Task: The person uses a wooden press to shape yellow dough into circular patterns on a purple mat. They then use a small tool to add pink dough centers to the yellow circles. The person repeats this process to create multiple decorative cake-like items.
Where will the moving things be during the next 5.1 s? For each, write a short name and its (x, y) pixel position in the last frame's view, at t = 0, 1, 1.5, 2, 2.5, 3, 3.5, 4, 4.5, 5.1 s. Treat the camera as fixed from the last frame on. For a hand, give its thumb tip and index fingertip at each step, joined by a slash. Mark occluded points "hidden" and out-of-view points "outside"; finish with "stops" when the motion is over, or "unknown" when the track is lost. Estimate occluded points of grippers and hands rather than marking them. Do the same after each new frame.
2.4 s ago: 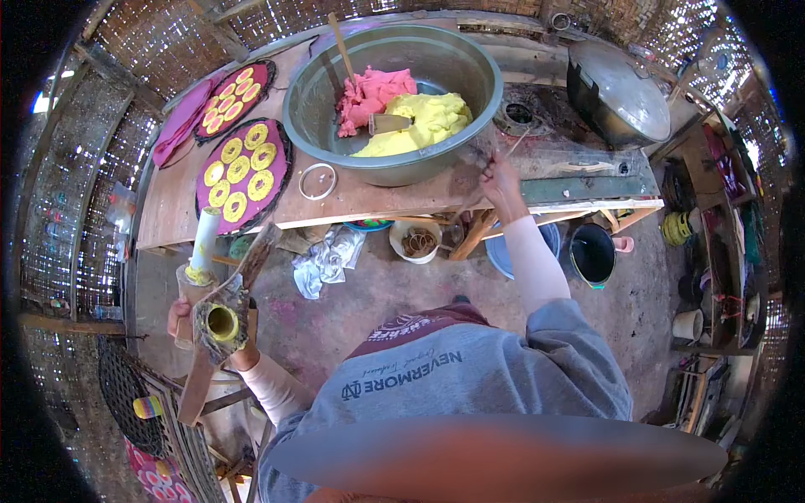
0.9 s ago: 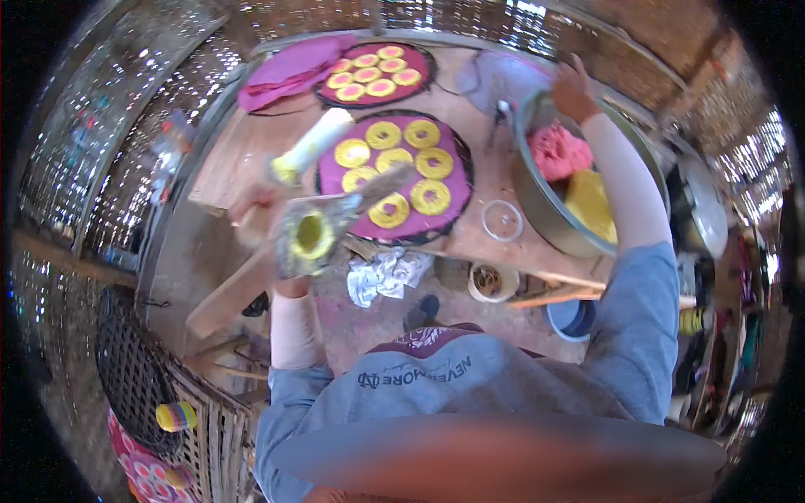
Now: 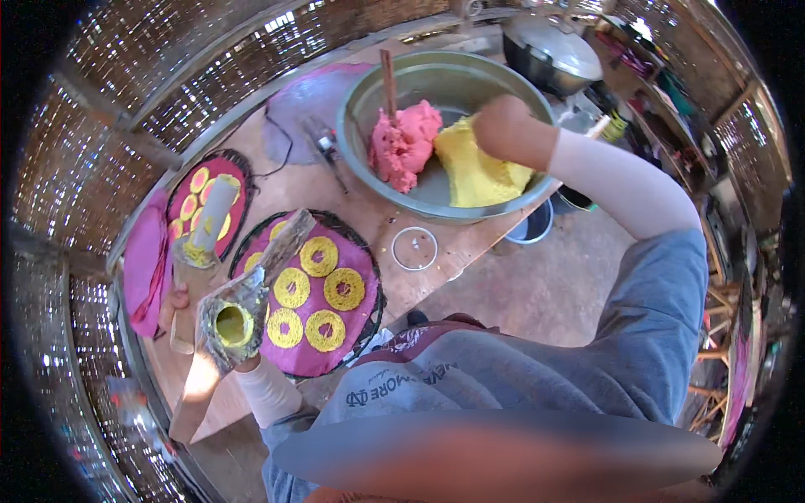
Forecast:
wooden press barrel with brass tube: (233, 324) hidden hidden (265, 236) (265, 236) (262, 190) (269, 176) (152, 224) (170, 300) (250, 327)
light wooden plunger with white rod: (201, 245) hidden hidden (237, 196) (242, 188) (249, 163) (255, 141) (234, 167) (282, 281) (303, 270)
flat wooden spatula for yellow dough: hidden (489, 113) (528, 142) (480, 154) (375, 204) (318, 257) (335, 228) (520, 149) (535, 151) (535, 151)
right hand: (490, 137)/(493, 133) (464, 150)/(469, 147) (499, 184)/(494, 181) (515, 161)/(506, 150) (406, 198)/(403, 190) (389, 271)/(379, 239) (372, 254)/(372, 228) (548, 149)/(558, 152) (325, 199)/(290, 240) (302, 286)/(296, 229)

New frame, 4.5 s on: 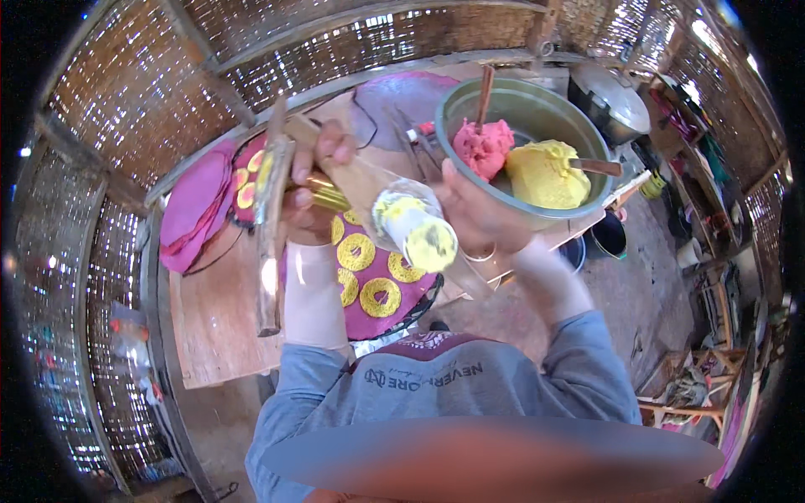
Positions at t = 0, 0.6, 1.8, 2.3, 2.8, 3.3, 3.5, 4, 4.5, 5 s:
wooden press barrel with brass tube: (287, 195) (327, 266) (229, 299) stops
light wooden plunger with white rod: (396, 214) (406, 218) (220, 278) stops
dark wooden press barrel with red tube: (420, 136) (420, 136) (420, 136) (355, 258) (364, 267) (357, 259) (377, 257) (407, 273) (413, 244) (428, 247)
dark wooden plunger with white rod: (406, 138) (406, 138) (406, 138) (351, 233) (360, 249) (353, 244) (374, 235) (407, 256) (416, 224) (431, 230)
left hand: (305, 196)/(297, 130) (351, 268)/(328, 246) (235, 302)/(211, 299) (214, 239)/(246, 220) (252, 254)/(270, 265) (241, 255)/(261, 264) (243, 239)/(270, 249) (299, 244)/(318, 258) (289, 208)/(312, 224) (334, 203)/(347, 219)
right hand: (442, 162)/(396, 191) (407, 227)/(402, 184) (397, 155)/(411, 140) (357, 237)/(357, 266) (352, 246)/(382, 273) (351, 247)/(376, 259) (373, 237)/(387, 268) (403, 262)/(434, 292) (417, 228)/(415, 253) (438, 238)/(462, 256)

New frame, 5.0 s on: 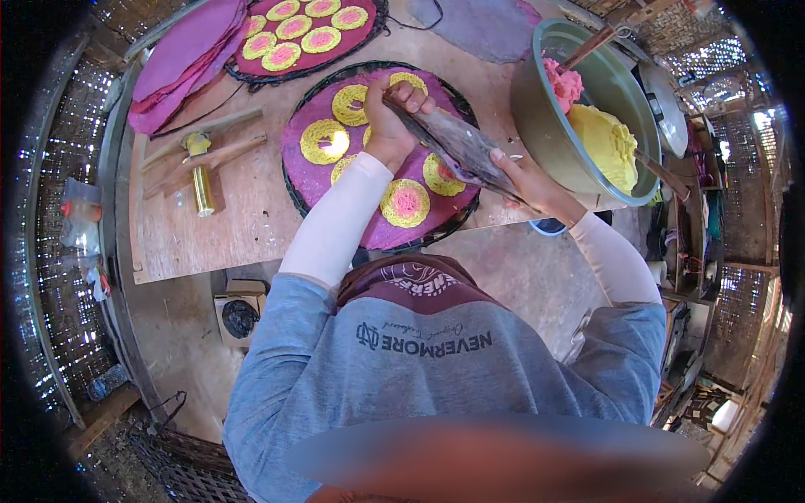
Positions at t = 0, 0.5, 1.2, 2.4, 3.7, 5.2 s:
dark wooden press barrel with red tube: (450, 157) (430, 121) (408, 160) (326, 115) (451, 34) outside
dark wooden plunger with white rod: (462, 141) (442, 97) (461, 129) (385, 4) outside hidden
long wooden spatula for pink dough: (587, 48) (587, 48) (587, 48) (594, 78) (606, 88) (518, 71)
left hand: (384, 74)/(394, 99) (447, 140)/(446, 81) (445, 196)/(457, 154) (386, 54)/(332, 40) (496, 40)/outside outside
right hand: (492, 159)/(502, 185) (498, 126)/(500, 163) (488, 114)/(487, 62) (568, 81)/(570, 75) (621, 123)/(612, 104) (549, 112)/(542, 91)

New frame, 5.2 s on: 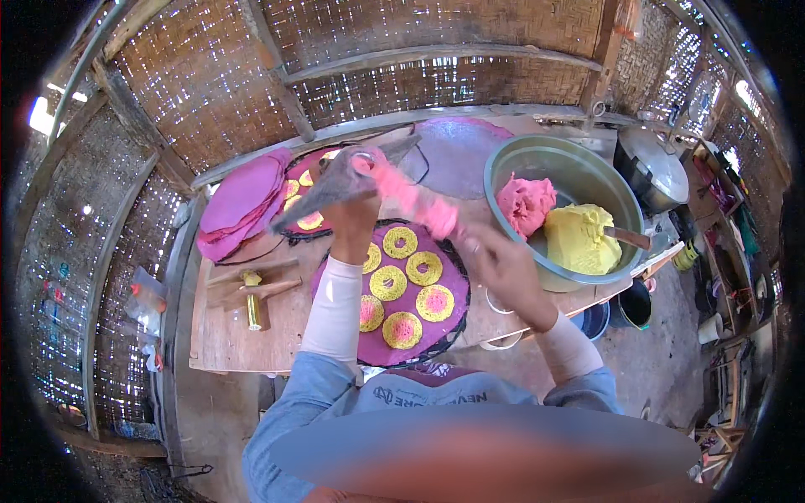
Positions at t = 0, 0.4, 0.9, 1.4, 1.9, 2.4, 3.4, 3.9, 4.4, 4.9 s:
dark wooden press barrel with red tube: (360, 166) (335, 175) (267, 244) (314, 251) (347, 314) (342, 258) (341, 273) (366, 244) (363, 235) (394, 268)
dark wooden plunger with white rod: hidden hidden (372, 261) (444, 262) (361, 282) (361, 229) (342, 256) (368, 228) (363, 222) (398, 251)
long wooden spatula for pink dough: (434, 216) (471, 214) (552, 209) stops
left hand: (380, 173)/(364, 163) (352, 174)/(329, 162) (278, 234)/(278, 217) (335, 253)/(327, 239) (366, 324)/(353, 305) (296, 251)/(312, 218) (268, 241)/(278, 249) (294, 205)/(302, 215) (287, 200)/(298, 209) (321, 218)/(330, 230)
right hand: (473, 237)/(466, 222) (509, 229)/(502, 220) (489, 201)/(490, 202) (447, 228)/(414, 247) (339, 312)/(347, 257) (372, 239)/(366, 264) (360, 254)/(381, 275) (384, 221)/(394, 249) (384, 220)/(399, 240) (417, 250)/(431, 278)

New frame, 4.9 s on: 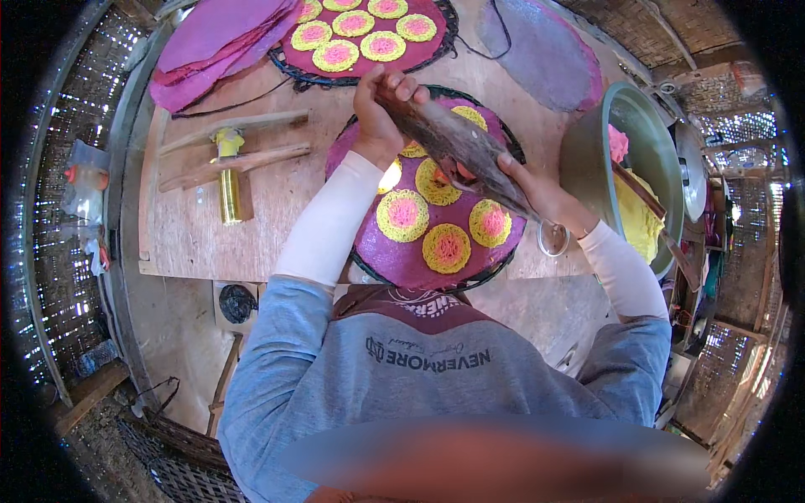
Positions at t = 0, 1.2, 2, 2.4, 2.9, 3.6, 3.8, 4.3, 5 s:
dark wooden press barrel with red tube: (457, 163) (500, 155) (472, 117) (520, 71) (536, 99) stops
dark wooden plunger with white rod: (468, 142) (511, 142) (478, 102) (512, 57) (526, 87) (524, 97) stops
left hand: (372, 63)/(383, 85) (448, 59)/(450, 79) (404, 29)/(412, 51) (398, 7)/(411, 19) (336, 251)/(309, 221) (335, 223)/(314, 215) (333, 221)/(319, 215) (317, 206)/(308, 196) (370, 385)/(347, 387)
right hand: (500, 156)/(490, 186) (541, 161)/(537, 199) (510, 116)/(524, 160) (534, 100)/(531, 106) (533, 118)/(553, 113) (513, 156)/(508, 147) (511, 163)/(509, 153) (518, 166)/(517, 164) (390, 332)/(381, 329)

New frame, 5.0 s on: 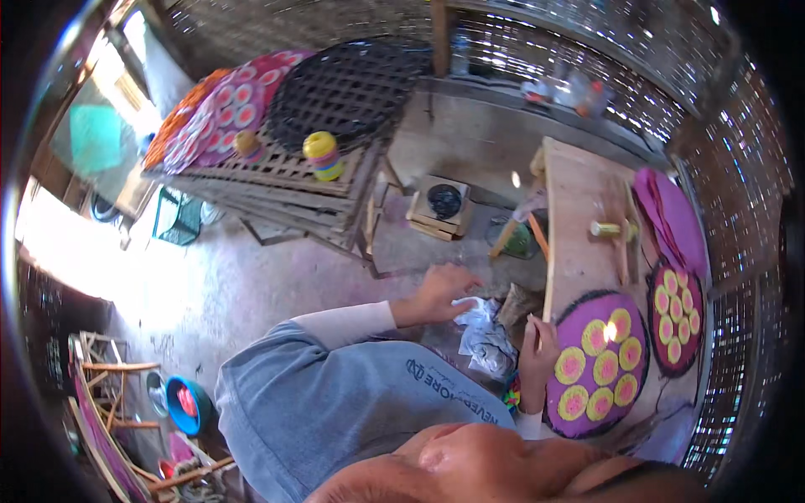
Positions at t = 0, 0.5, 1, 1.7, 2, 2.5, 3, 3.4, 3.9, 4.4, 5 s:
stack of small colourful plastic moulds: (323, 156) (323, 156) (335, 158) (435, 220) (550, 266) (663, 321) (651, 337) (662, 338) (670, 274) (693, 302) (691, 301)
small yellow plastic mould: (320, 146) (320, 146) (326, 149) hidden hidden hidden hidden (651, 328) hidden hidden hidden
left hand: (470, 303)/(477, 282) (313, 189)/(287, 157) (336, 186)/(325, 152) (424, 250)/(429, 187) (539, 291)/(563, 249) (623, 271)/(649, 244) (646, 244)/(670, 238) (654, 234)/(667, 234) (656, 209)/(663, 213) (644, 220)/(658, 222) (643, 220)/(659, 221)
right hand: (532, 326)/(533, 319) (341, 169)/(341, 134) (333, 174)/(329, 132) (463, 209)/(436, 201) (569, 265)/(548, 270) (667, 324)/(666, 320) (656, 348)/(658, 342) (665, 342)/(664, 338) (675, 279)/(677, 277) (698, 307)/(697, 310) (694, 307)/(695, 312)

